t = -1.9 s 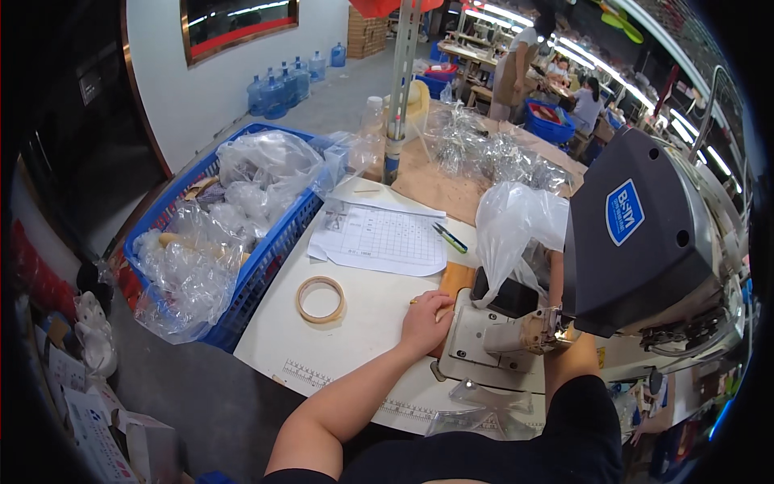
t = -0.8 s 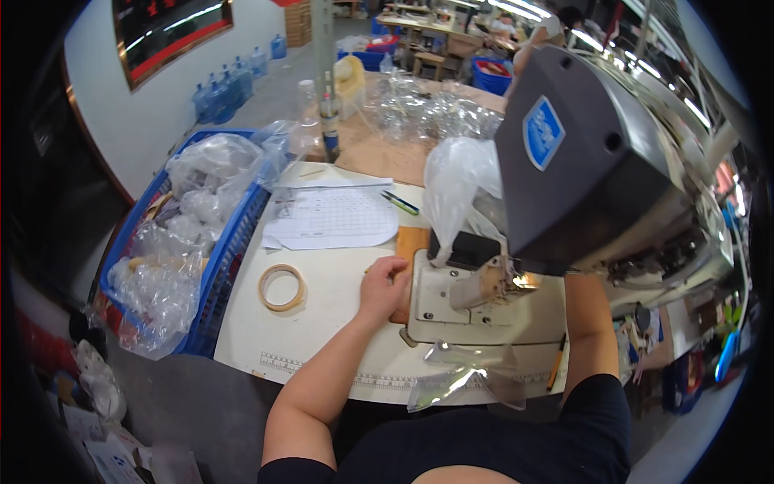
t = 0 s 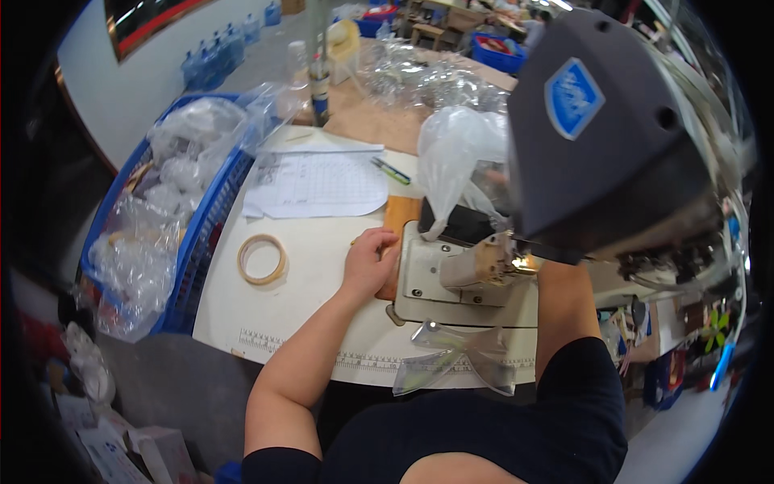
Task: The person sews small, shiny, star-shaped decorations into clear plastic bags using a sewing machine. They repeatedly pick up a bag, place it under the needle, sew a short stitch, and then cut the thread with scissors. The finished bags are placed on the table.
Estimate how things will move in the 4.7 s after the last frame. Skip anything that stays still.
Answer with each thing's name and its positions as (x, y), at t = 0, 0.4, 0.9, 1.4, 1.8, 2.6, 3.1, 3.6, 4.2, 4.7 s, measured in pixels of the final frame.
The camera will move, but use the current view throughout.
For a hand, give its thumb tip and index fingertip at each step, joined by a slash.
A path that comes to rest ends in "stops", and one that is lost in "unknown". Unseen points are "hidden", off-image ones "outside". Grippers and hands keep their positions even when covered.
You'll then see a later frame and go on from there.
clear plastic bow-shaped piece: (457, 356) (457, 356) (457, 356) (457, 356) (457, 356) (468, 350) (482, 360) (489, 395) (444, 372) (446, 372)
shiny star-shaped decoration: hidden hidden hidden (527, 312) (527, 312) (527, 312) (525, 307) (528, 346) (454, 348) (452, 344)
orange pen with black ends: (546, 354) (546, 354) (546, 354) (546, 354) (546, 354) (549, 343) (553, 341) stops
left hand: (397, 251)/(394, 241) (399, 252)/(397, 243) (398, 250)/(396, 238) (377, 400)/(375, 392) (360, 411)/(354, 408) (446, 342)/(450, 328) (458, 351)/(461, 350) (430, 378)/(437, 367) (433, 347)/(433, 340) (433, 342)/(430, 337)
right hand: (524, 225)/(538, 205) (515, 218)/(531, 200) (543, 195)/(559, 177) (525, 378)/(532, 375) (453, 448)/(458, 446) (553, 347)/(556, 335) (525, 315)/(536, 311) (524, 343)/(523, 325) (452, 337)/(439, 345) (451, 336)/(443, 342)

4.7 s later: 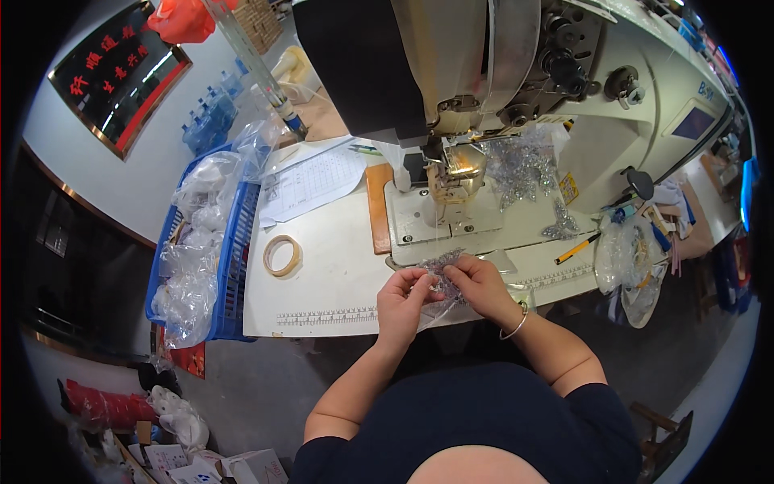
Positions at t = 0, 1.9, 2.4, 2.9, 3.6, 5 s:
left hand: (429, 277)/(427, 275) (436, 278)/(431, 275) (435, 277)/(432, 276) (439, 277)/(433, 275) (449, 273)/(448, 266) (436, 279)/(437, 278)
right hand: (447, 268)/(445, 277) (453, 270)/(451, 284) (453, 269)/(452, 284) (462, 271)/(460, 282) (456, 268)/(451, 263) (469, 259)/(464, 252)

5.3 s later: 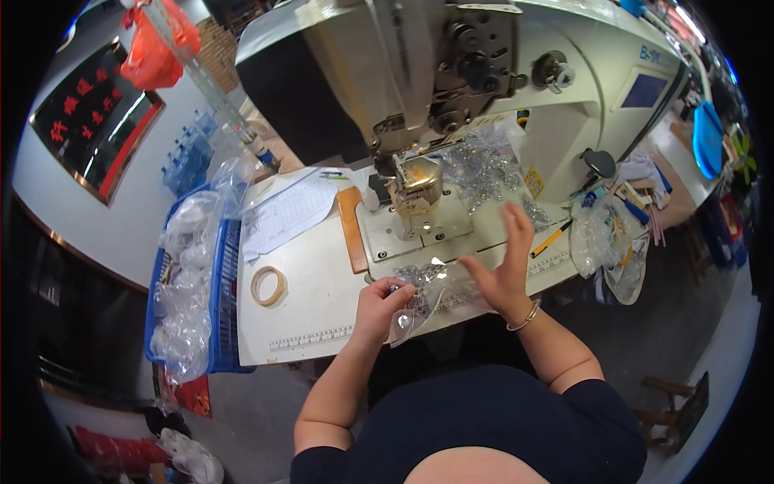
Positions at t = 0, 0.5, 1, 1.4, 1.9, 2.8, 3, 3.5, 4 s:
clear plastic bow-shaped piece: (429, 298) (436, 309) (434, 300) (433, 301) (430, 295) (437, 278) stops
shiny star-shaped decoration: (417, 284) (420, 290) (416, 277) (417, 272) (416, 264) (399, 198) (396, 194) (391, 191) (390, 192)
left hand: (409, 289)/(409, 289) (421, 295)/(421, 294) (413, 284)/(415, 270) (417, 280)/(426, 247) (417, 274)/(418, 251) (392, 188)/(394, 184) (382, 185)/(387, 175) (376, 185)/(380, 166) (380, 180)/(380, 170)
right hand: (466, 249)/(490, 224) (437, 290)/(441, 275) (432, 268)/(436, 267) (434, 261)/(444, 259) (432, 255)/(441, 254) (419, 177)/(434, 186) (413, 176)/(420, 184) (421, 175)/(425, 176) (422, 176)/(424, 173)

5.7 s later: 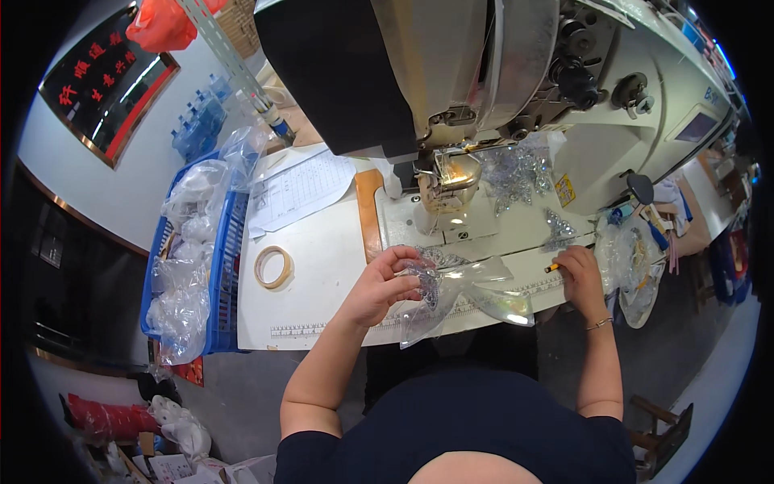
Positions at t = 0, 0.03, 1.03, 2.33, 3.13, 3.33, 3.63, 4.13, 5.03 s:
clear plastic bow-shaped piece: (460, 290) (460, 291) (453, 311) (397, 275) (440, 301) stops
shiny star-shaped decoration: (428, 273) (429, 274) (450, 286) (369, 249) (417, 284) (420, 284) (420, 283) (422, 286) (416, 288)
green and black thread snips: (351, 156) (351, 156) (351, 156) (321, 194) (470, 275) (467, 271) (472, 270) (464, 266) (507, 275)
left hand: (416, 280)/(419, 257) (416, 280)/(419, 257) (432, 291)/(441, 265) (351, 254)/(361, 228) (402, 283)/(416, 263) (403, 282)/(417, 262) (404, 281)/(417, 261) (405, 281)/(420, 264) (398, 296)/(410, 272)
right hand: (564, 271)/(561, 260) (562, 270)/(559, 260) (463, 274)/(455, 261) (343, 188)/(342, 184) (465, 281)/(466, 262) (458, 276)/(459, 258) (467, 276)/(469, 259) (452, 272)/(452, 256) (483, 261)/(478, 255)

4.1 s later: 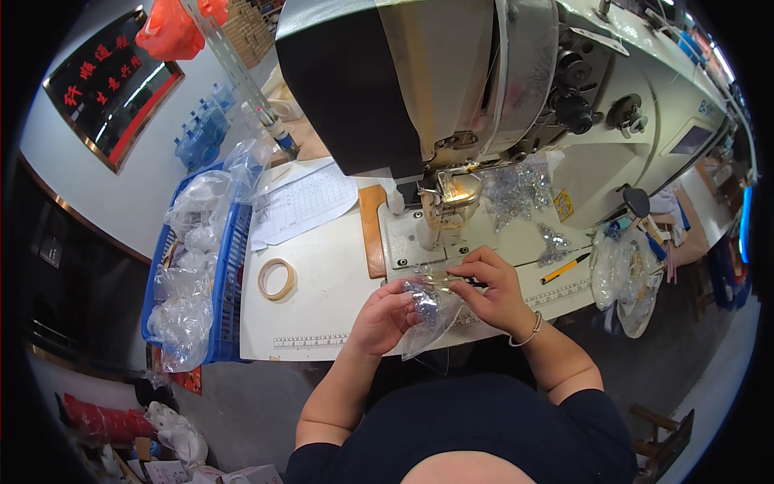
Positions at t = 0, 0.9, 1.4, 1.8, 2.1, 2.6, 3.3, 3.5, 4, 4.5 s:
clear plastic bow-shaped piece: (443, 316) (445, 316) (434, 323) (434, 324) (430, 321) (443, 318) (449, 315) (450, 312) (455, 303) (453, 293)
shiny star-shaped decoration: (424, 300) (418, 302) (415, 306) (421, 307) (418, 306) (419, 301) (433, 292) (438, 286) (442, 246) (431, 210)
green and black thread snips: (466, 281) (507, 290) (476, 309) (476, 301) (469, 302) (522, 317) (486, 296) (490, 282) (500, 252) (495, 207)
left hand: (407, 295)/(422, 279) (401, 309)/(413, 286) (401, 329)/(422, 326) (411, 336)/(429, 332) (409, 332)/(425, 330) (409, 304)/(411, 288) (429, 284)/(438, 275) (430, 287)/(440, 266) (426, 243)/(431, 229) (418, 199)/(420, 186)
right hand: (453, 286)/(454, 271) (483, 276)/(478, 270) (489, 299)/(440, 287) (443, 312)/(438, 304) (444, 310)/(442, 306) (485, 308)/(498, 290) (463, 298)/(459, 290) (464, 284)/(465, 285) (467, 251)/(471, 255) (461, 208)/(474, 221)

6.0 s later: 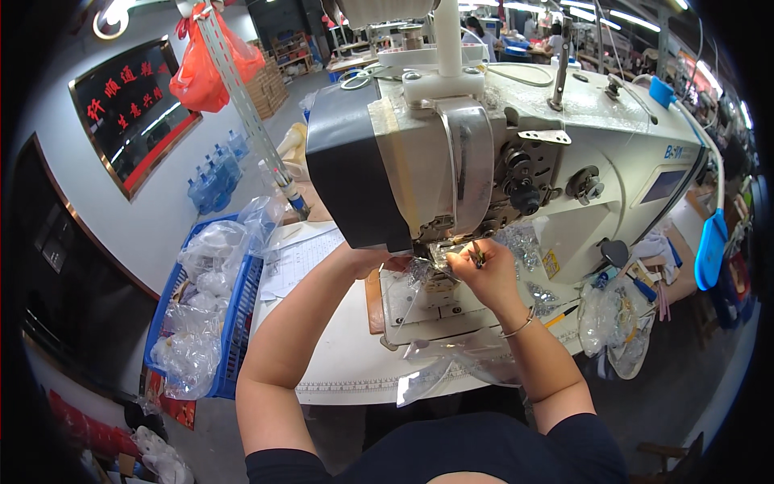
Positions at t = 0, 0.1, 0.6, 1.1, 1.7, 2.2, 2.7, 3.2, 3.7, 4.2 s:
clear plastic bow-shaped piece: (445, 351) (445, 351) (448, 354) (444, 356) (422, 383) (412, 386) (418, 384) (432, 373) (422, 373) (423, 370)
shiny star-shaped decoration: (422, 270) (423, 269) (425, 270) (431, 321) (414, 364) (407, 371) (412, 369) (411, 367) (412, 340) (397, 348)
green and black thread snips: (476, 255) (476, 254) (476, 255) (485, 315) (456, 352) (437, 350) (442, 350) (468, 337) (458, 329) (453, 305)
left hand: (422, 230)/(422, 220) (423, 231)/(423, 222) (417, 251)/(420, 227) (416, 316)/(419, 300) (400, 364)/(409, 355) (395, 368)/(406, 360) (405, 375)/(414, 359) (406, 374)/(409, 359) (408, 365)/(400, 349) (407, 359)/(408, 351)
right hand: (454, 258)/(463, 264) (453, 257)/(464, 264) (452, 256)/(466, 267) (456, 321)/(470, 323) (441, 369)/(439, 343) (433, 367)/(430, 356) (435, 367)/(436, 352) (455, 352)/(458, 330) (429, 338)/(424, 330) (442, 310)/(442, 288)

